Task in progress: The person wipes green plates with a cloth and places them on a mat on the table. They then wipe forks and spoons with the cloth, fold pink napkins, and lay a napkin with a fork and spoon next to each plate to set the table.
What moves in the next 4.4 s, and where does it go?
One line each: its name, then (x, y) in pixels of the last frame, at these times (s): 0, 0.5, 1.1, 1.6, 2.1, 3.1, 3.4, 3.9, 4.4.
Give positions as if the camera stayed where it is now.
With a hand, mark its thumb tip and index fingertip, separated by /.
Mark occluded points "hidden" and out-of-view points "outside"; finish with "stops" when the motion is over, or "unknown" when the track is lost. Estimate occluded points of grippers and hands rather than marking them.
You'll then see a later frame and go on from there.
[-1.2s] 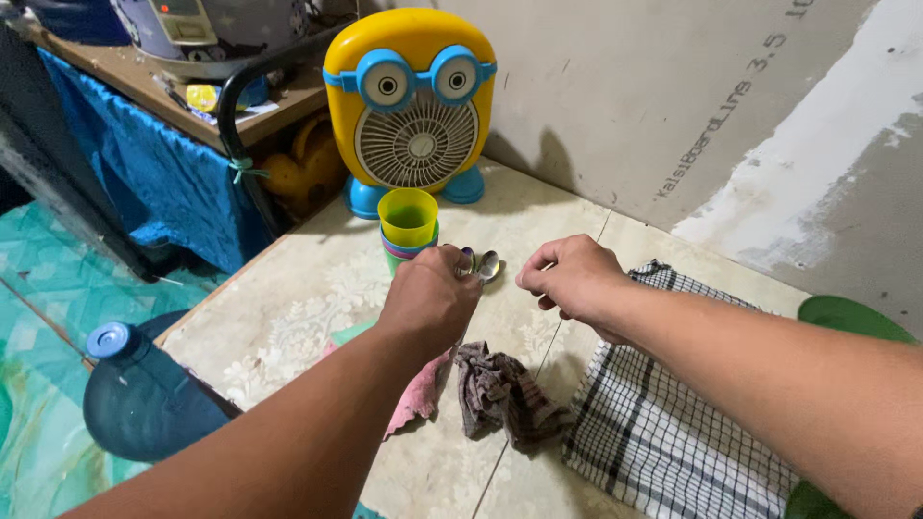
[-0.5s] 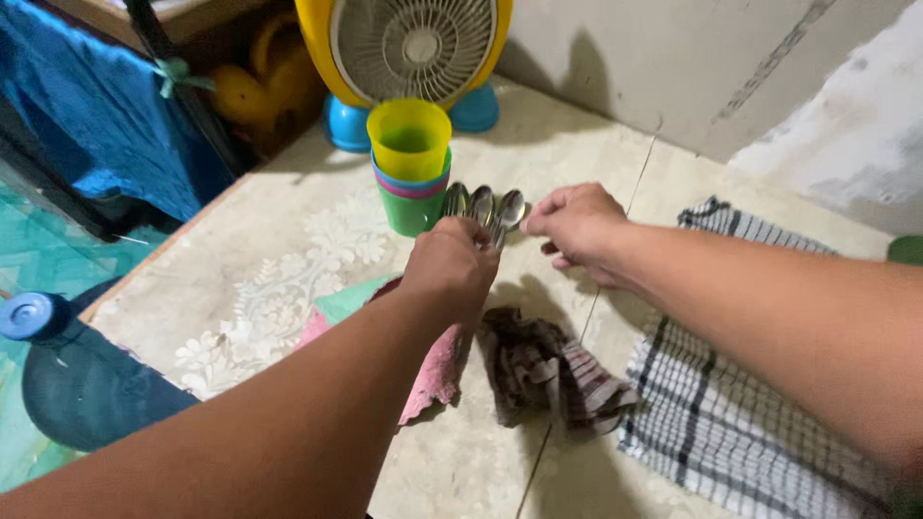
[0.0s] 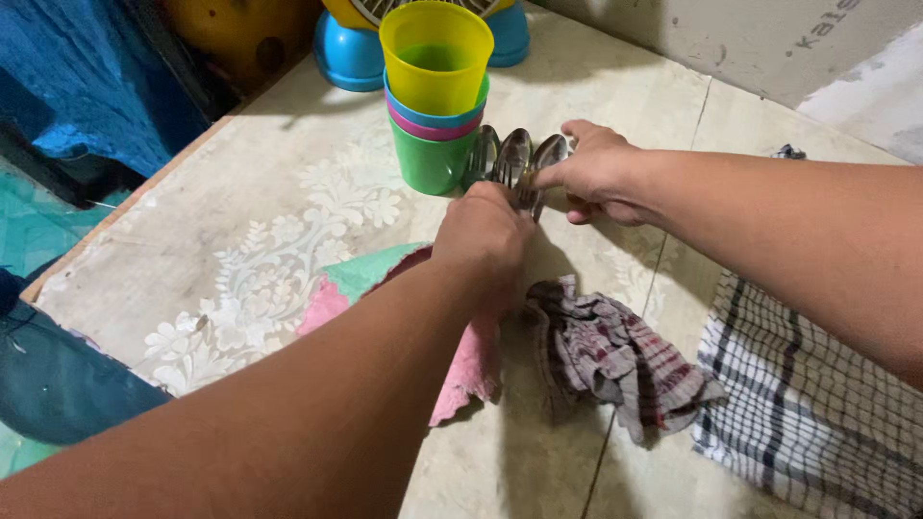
metal fork and spoon pair: (537, 202) (544, 217) (597, 182) (559, 184) (574, 212) hidden hidden hidden hidden
left hand: (528, 217)/(502, 212) (518, 209)/(504, 207) (586, 160)/(567, 184) (549, 203)/(541, 223) (535, 230)/(531, 234) unknown
right hand: (524, 184)/(560, 125) (540, 178)/(555, 162) (622, 107)/(621, 106) (607, 183)/(577, 185) (601, 314)/(573, 284) unknown

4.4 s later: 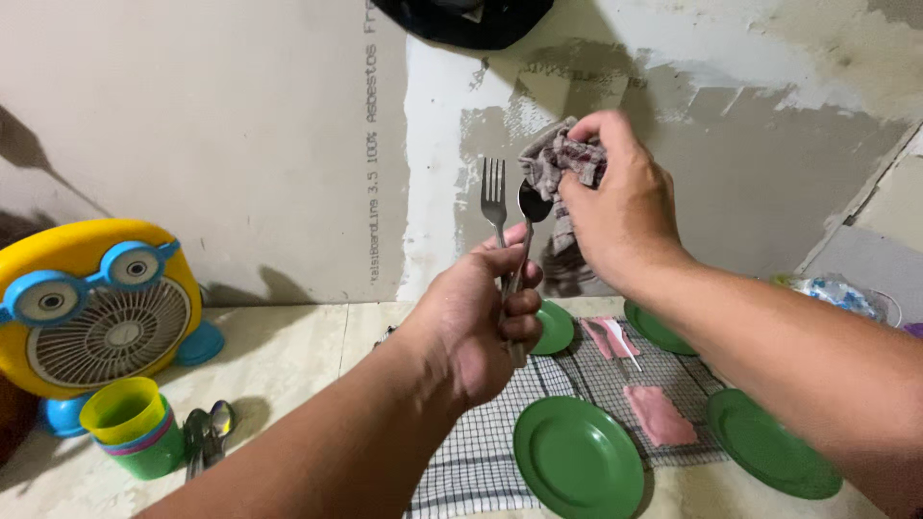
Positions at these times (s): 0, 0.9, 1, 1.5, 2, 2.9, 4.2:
grey and maroon striped cloth: (562, 195) (712, 243) (723, 241) (776, 323) (765, 268) (780, 309) (769, 285)
metal fork and spoon pair: (512, 257) (635, 261) (646, 260) (653, 269) (700, 291) (705, 308) (715, 317)
left hand: (513, 252)/(521, 232) (642, 261)/(643, 243) (652, 261)/(653, 241) (619, 235)/(662, 260) (681, 231)/(705, 269) (669, 247)/(720, 285) (694, 257)/(726, 290)
right hand: (569, 178)/(582, 140) (679, 203)/(683, 183) (685, 199)/(697, 174) (700, 285)/(678, 266) (722, 220)/(730, 198) (727, 254)/(720, 237) (731, 243)/(737, 218)

